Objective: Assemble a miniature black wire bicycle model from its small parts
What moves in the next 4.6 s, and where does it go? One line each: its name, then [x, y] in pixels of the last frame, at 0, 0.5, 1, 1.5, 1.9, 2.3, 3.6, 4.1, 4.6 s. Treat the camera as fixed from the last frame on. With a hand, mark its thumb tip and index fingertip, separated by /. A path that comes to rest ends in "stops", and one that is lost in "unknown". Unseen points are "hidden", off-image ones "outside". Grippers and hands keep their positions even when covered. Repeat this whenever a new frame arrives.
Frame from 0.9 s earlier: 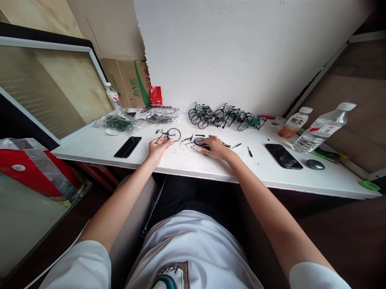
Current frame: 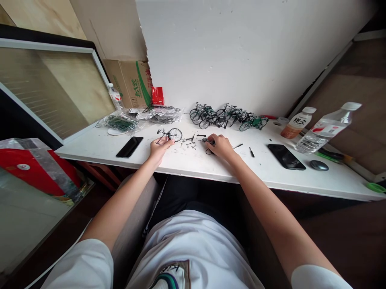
loose black spoked miniature wheel: [207, 140] [210, 139] [223, 127] [228, 123] [217, 129] [206, 143] stops
right hand: [207, 142]/[208, 140] [213, 135]/[212, 138] [226, 124]/[224, 126] [229, 119]/[234, 120] [221, 126]/[218, 127] [207, 141]/[204, 137] [221, 146]/[219, 144] [222, 148]/[221, 145] [216, 143]/[215, 144]

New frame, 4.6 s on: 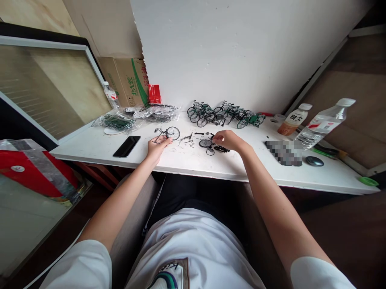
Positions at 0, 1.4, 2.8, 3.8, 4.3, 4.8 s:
right hand: [213, 141]/[213, 142] [191, 152]/[189, 142] [212, 135]/[211, 130] [212, 136]/[209, 133] [214, 137]/[210, 132] [202, 147]/[204, 136]

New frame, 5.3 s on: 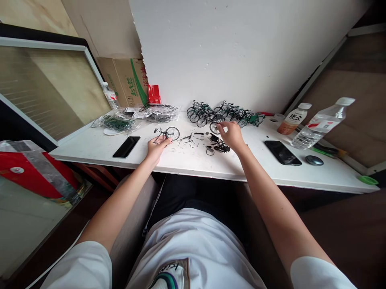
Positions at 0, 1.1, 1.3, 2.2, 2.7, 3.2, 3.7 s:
loose black spoked miniature wheel: [215, 128] [228, 122] [225, 124] [220, 127] [207, 139] [207, 141] [206, 142]
right hand: [217, 125]/[216, 129] [232, 118]/[233, 119] [229, 120]/[230, 120] [223, 123]/[224, 124] [209, 134]/[210, 134] [209, 134]/[209, 136] [210, 137]/[210, 137]

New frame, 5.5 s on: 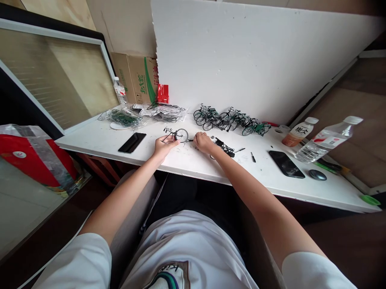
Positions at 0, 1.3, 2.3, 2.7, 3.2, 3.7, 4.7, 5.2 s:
partly assembled miniature bicycle: [176, 136] [190, 140] [192, 141] [193, 142] [195, 144] stops
left hand: [182, 141]/[176, 138] [197, 146]/[191, 143] [200, 147]/[192, 143] [201, 149]/[194, 146] [202, 151]/[196, 149] [201, 150]/[195, 147] [201, 150]/[195, 148] [198, 151]/[194, 151]
right hand: [195, 137]/[195, 139] [206, 139]/[204, 140] [205, 142]/[205, 143] [204, 143]/[206, 144] [207, 141]/[210, 151] [205, 141]/[207, 147] [207, 141]/[208, 152] [210, 140]/[208, 152]

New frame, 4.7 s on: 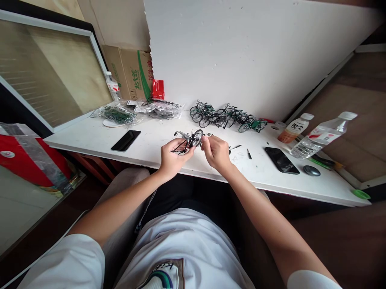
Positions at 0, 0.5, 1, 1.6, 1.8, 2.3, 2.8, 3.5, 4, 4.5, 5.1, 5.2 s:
partly assembled miniature bicycle: [190, 141] [190, 143] [191, 145] [190, 144] [188, 143] [191, 146] [192, 148] [191, 143] [202, 142] [195, 148] [194, 152] [194, 152]
left hand: [196, 147]/[189, 145] [193, 148]/[189, 148] [193, 150]/[189, 149] [191, 146]/[189, 146] [191, 145]/[188, 145] [193, 149]/[192, 145] [192, 150]/[193, 145] [186, 147]/[192, 142] [194, 164]/[204, 143] [196, 143]/[194, 139] [197, 150]/[191, 138] [197, 151]/[191, 138]
right hand: [202, 138]/[204, 149] [204, 137]/[203, 149] [205, 137]/[203, 150] [205, 137]/[202, 149] [201, 141]/[202, 143] [204, 140]/[202, 145] [207, 138]/[201, 149] [201, 136]/[198, 141] [207, 130]/[205, 137] [199, 136]/[197, 141] [198, 142]/[196, 143] [199, 143]/[196, 144]

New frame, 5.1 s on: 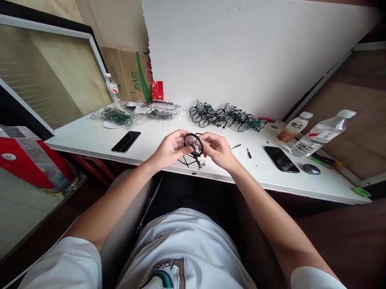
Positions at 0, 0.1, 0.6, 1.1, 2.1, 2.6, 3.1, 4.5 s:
left hand: [196, 150]/[191, 139] [196, 151]/[190, 139] [200, 158]/[193, 144] [199, 155]/[192, 144] [200, 154]/[192, 141] [200, 159]/[193, 143] [199, 161]/[192, 143] [198, 157]/[190, 139]
right hand: [198, 142]/[196, 143] [198, 143]/[196, 144] [201, 143]/[200, 158] [199, 146]/[201, 150] [201, 142]/[197, 147] [197, 144]/[198, 155] [200, 147]/[200, 157] [199, 143]/[197, 150]

